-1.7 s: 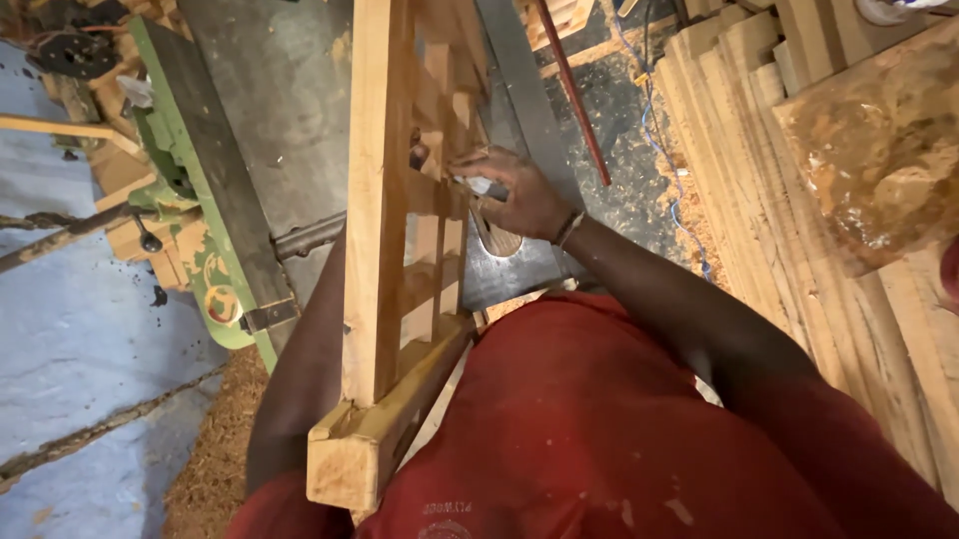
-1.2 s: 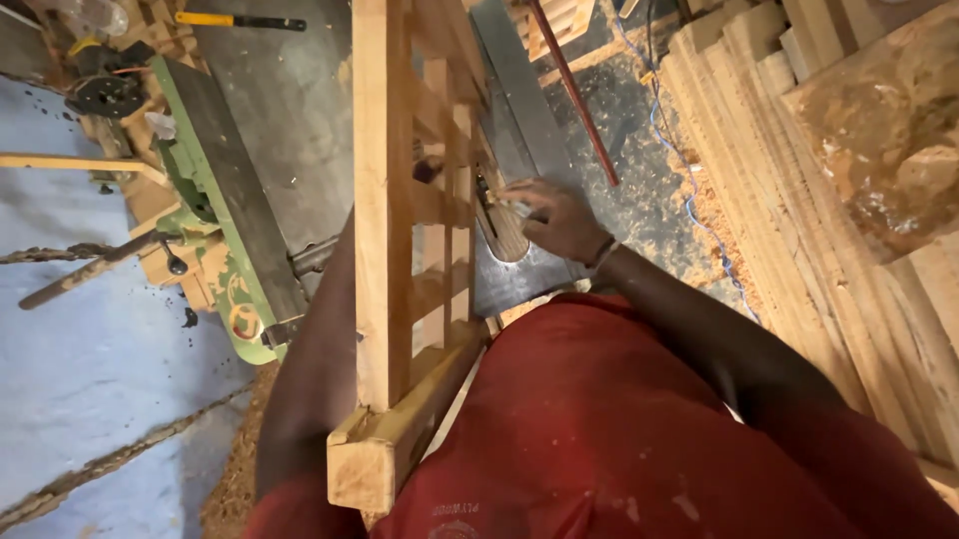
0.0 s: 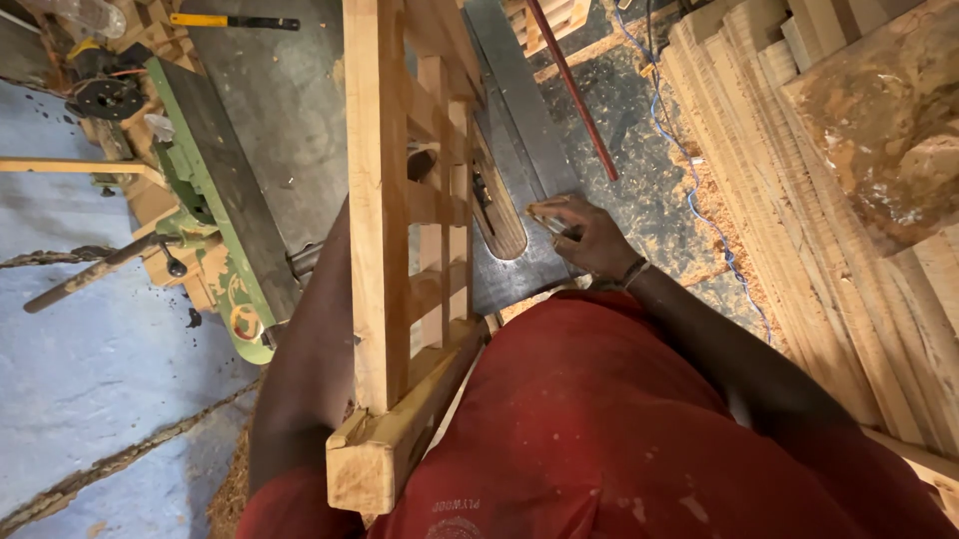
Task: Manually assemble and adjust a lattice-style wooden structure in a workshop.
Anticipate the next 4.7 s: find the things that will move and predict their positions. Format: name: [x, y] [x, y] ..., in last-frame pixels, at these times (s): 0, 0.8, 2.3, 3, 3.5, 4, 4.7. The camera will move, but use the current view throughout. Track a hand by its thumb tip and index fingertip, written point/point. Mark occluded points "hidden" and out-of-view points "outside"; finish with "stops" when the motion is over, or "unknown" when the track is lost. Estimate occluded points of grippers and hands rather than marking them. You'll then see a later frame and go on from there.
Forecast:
metal putty scraper blade: [554, 225] [506, 178] [485, 175] [494, 156] [542, 186] [504, 172] [480, 186]
left hand: [396, 153]/[414, 150] [376, 189]/[396, 183] [371, 163]/[395, 149] [373, 151]/[399, 133] [375, 159]/[410, 145] [391, 179]/[388, 158] [368, 179]/[389, 167]
right hand: [555, 241]/[532, 207] [515, 194]/[489, 157] [482, 191]/[458, 174] [492, 174]/[470, 143] [537, 203]/[520, 169] [498, 181]/[474, 149] [488, 196]/[459, 180]

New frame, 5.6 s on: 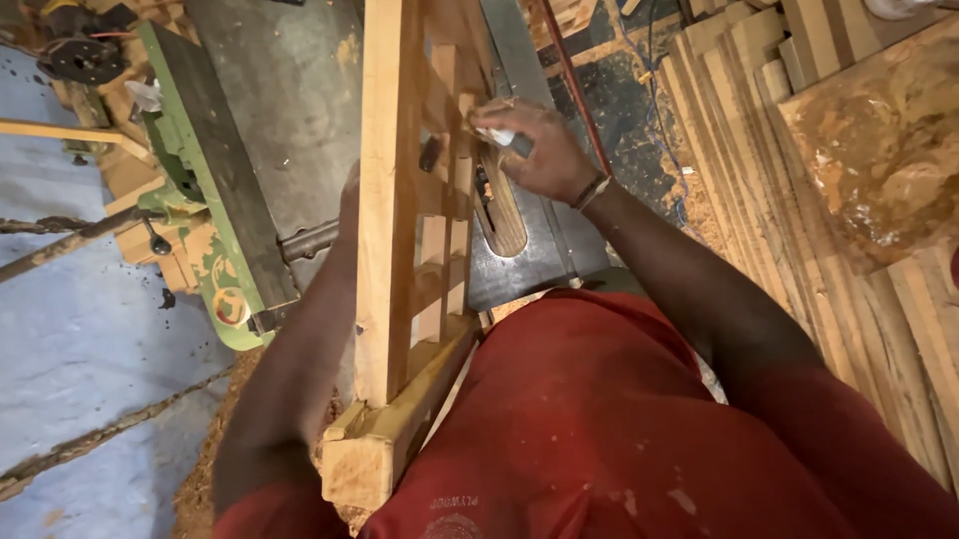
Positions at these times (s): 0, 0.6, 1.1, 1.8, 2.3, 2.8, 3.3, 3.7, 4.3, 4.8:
wooden lattice panel: [418, 210] [420, 203] [424, 199] [443, 204] [430, 207] [442, 217] [420, 210] [434, 210] [409, 243] [374, 268]
metal putty scraper blade: [502, 138] [548, 176] [551, 183] [513, 161] [498, 197] [501, 186] [510, 187] [495, 199] [479, 234] [420, 247]
left hand: [378, 159]/[401, 151] [411, 146]/[415, 124] [414, 162]/[421, 131] [422, 191]/[429, 154] [392, 174]/[409, 170] [417, 175]/[436, 167] [353, 218]/[344, 195] [273, 365]/[254, 318] [292, 357]/[232, 324] [214, 381]/[178, 362]
right hand: [501, 158]/[475, 125] [552, 192]/[528, 159] [554, 196]/[530, 165] [511, 177]/[488, 134] [501, 211]/[471, 185] [503, 205]/[483, 166] [521, 211]/[490, 185] [493, 204]/[473, 186] [457, 216]/[433, 217] [435, 260]/[407, 230]

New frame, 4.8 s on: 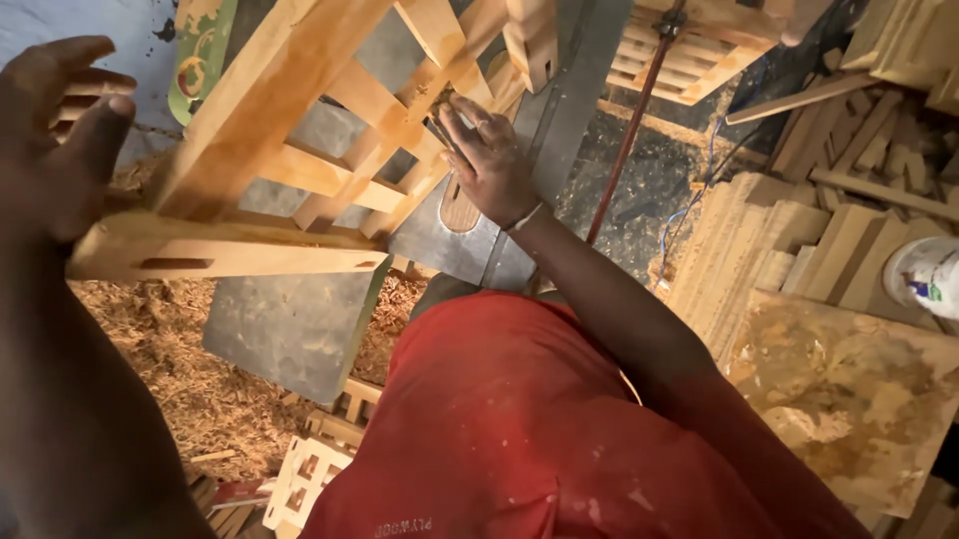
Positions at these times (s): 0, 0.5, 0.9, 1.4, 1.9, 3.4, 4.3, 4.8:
wooden lattice panel: [375, 120] [371, 117] [368, 110] [373, 116] [370, 107] [355, 109] [320, 105] [336, 105]
metal putty scraper blade: [444, 132] [446, 126] [443, 124] [453, 124] [454, 137] [454, 176] [458, 89] [453, 103]
left hand: [122, 99]/[98, 47] [227, 176]/[203, 151] [233, 194]/[202, 125] [239, 185]/[209, 125] [237, 186]/[204, 114] [246, 180]/[204, 144] [242, 149]/[222, 133] [252, 154]/[211, 147]
right hand: [447, 155]/[444, 106] [437, 141]/[439, 102] [444, 144]/[435, 106] [452, 140]/[444, 90] [452, 149]/[444, 110] [440, 190]/[425, 168] [458, 93]/[437, 58] [448, 109]/[437, 79]

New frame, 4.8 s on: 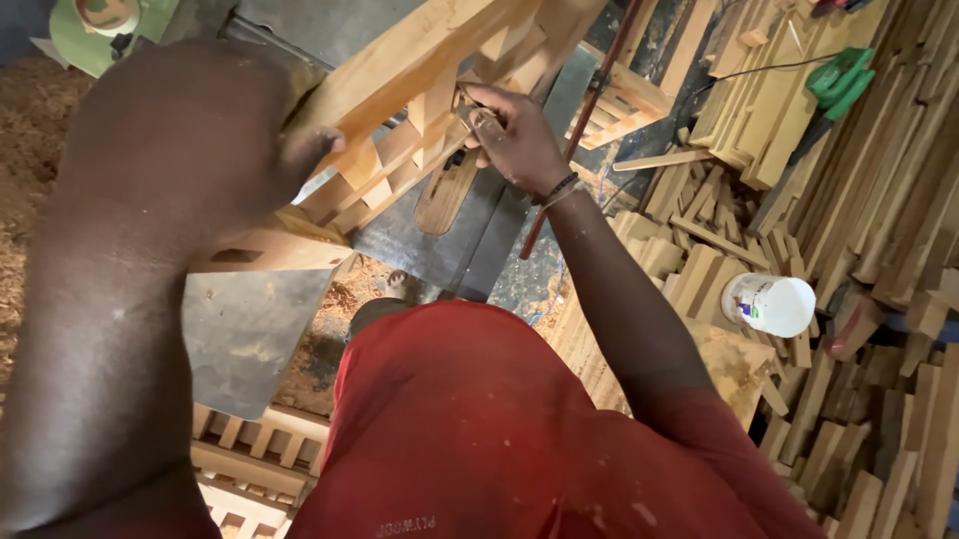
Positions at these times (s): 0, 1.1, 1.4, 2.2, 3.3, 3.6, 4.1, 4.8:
wooden lattice panel: [427, 112] [431, 120] [413, 110] [330, 70] hidden hidden hidden [151, 97]
metal putty scraper blade: [479, 117] [513, 23] [455, 62] [541, 101] hidden hidden hidden [662, 147]
left hand: [325, 142]/[269, 121] [338, 207]/[296, 169] [357, 258]/[312, 191] [323, 275]/[263, 187] [437, 268]/[431, 256] [370, 241]/[361, 232] [396, 285]/[383, 275] [232, 364]/[223, 328]
right hand: [475, 122]/[467, 88] [516, 59]/outside [456, 104]/[463, 32] [586, 83]/[642, 5] [181, 260]/[152, 249] [231, 310]/[213, 305] [301, 260]/[290, 252] [645, 153]/[649, 128]

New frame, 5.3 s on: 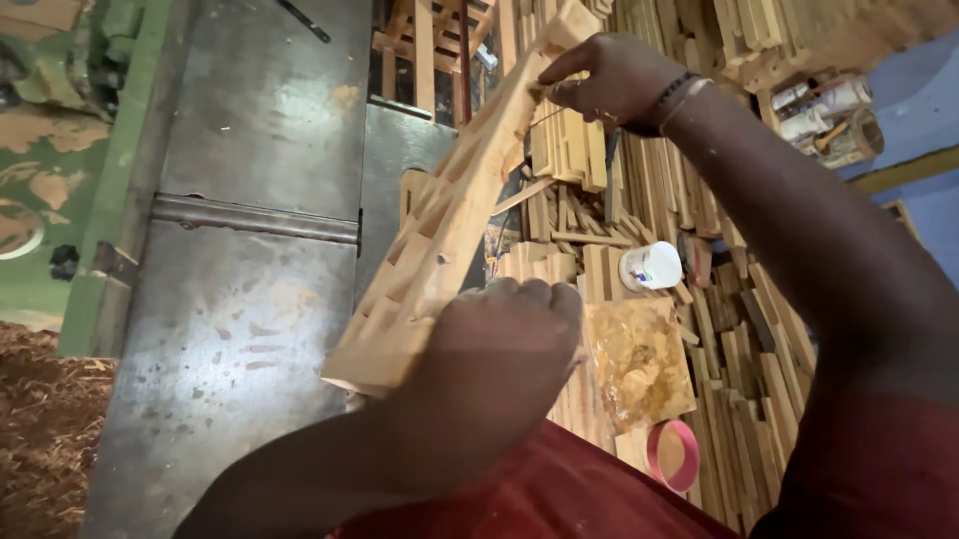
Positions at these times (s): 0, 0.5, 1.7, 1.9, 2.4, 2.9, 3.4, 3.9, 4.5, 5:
wooden lattice panel: [450, 217] [445, 220] [582, 192] [571, 208] [572, 221] [573, 221] [560, 220] [567, 219] [563, 218] [561, 213]
metal putty scraper blade: [566, 90] [561, 127] [553, 280] [541, 256] [510, 208] [539, 224] [522, 239] [526, 227] [540, 224] [519, 240]
left hand: [571, 360]/[547, 323] [579, 329]/[576, 313] [562, 293]/[538, 217] [547, 283]/[511, 219] [524, 277]/[514, 212] [527, 275]/[524, 207] [513, 274]/[506, 209] [521, 268]/[517, 200] [518, 268]/[511, 203] [514, 264]/[510, 195]
right hand: [557, 95]/[547, 82] [551, 138]/[537, 138] [577, 260]/[537, 232] [554, 252]/[536, 215] [500, 229]/[520, 202] [530, 231]/[540, 203] [520, 247]/[514, 222] [517, 237]/[532, 209] [530, 232]/[538, 201] [512, 248]/[512, 223]

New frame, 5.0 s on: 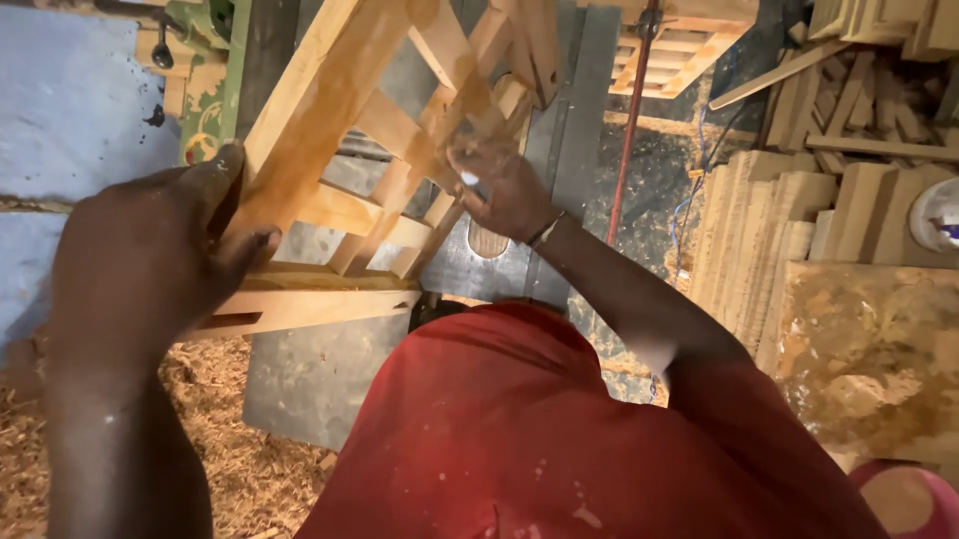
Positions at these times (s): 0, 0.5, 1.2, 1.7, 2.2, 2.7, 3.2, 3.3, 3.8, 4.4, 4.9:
wooden lattice panel: [390, 147] [394, 142] [394, 131] [386, 135] [396, 144] [395, 142] [391, 152] [391, 142] [372, 159] [351, 167] [347, 166]
metal putty scraper blade: [468, 177] [469, 146] [472, 132] [472, 165] [483, 149] [468, 187] [450, 175] [445, 177] [440, 186] [458, 150] [454, 139]
left hand: [264, 235]/[228, 148] [269, 233]/[229, 146] [279, 236]/[247, 144] [261, 218]/[226, 130] [270, 231]/[245, 162] [254, 220]/[231, 142] [263, 237]/[234, 164] [253, 233]/[226, 164] [258, 236]/[225, 191] [248, 231]/[212, 178] [252, 229]/[215, 178]
right hand: [458, 189]/[451, 156] [467, 161]/[460, 122] [469, 148]/[466, 132] [468, 177]/[457, 147] [470, 155]/[467, 126] [459, 198]/[450, 171] [437, 187]/[434, 159] [435, 189]/[427, 161] [435, 201]/[426, 181] [471, 170]/[411, 104] [469, 153]/[416, 95]

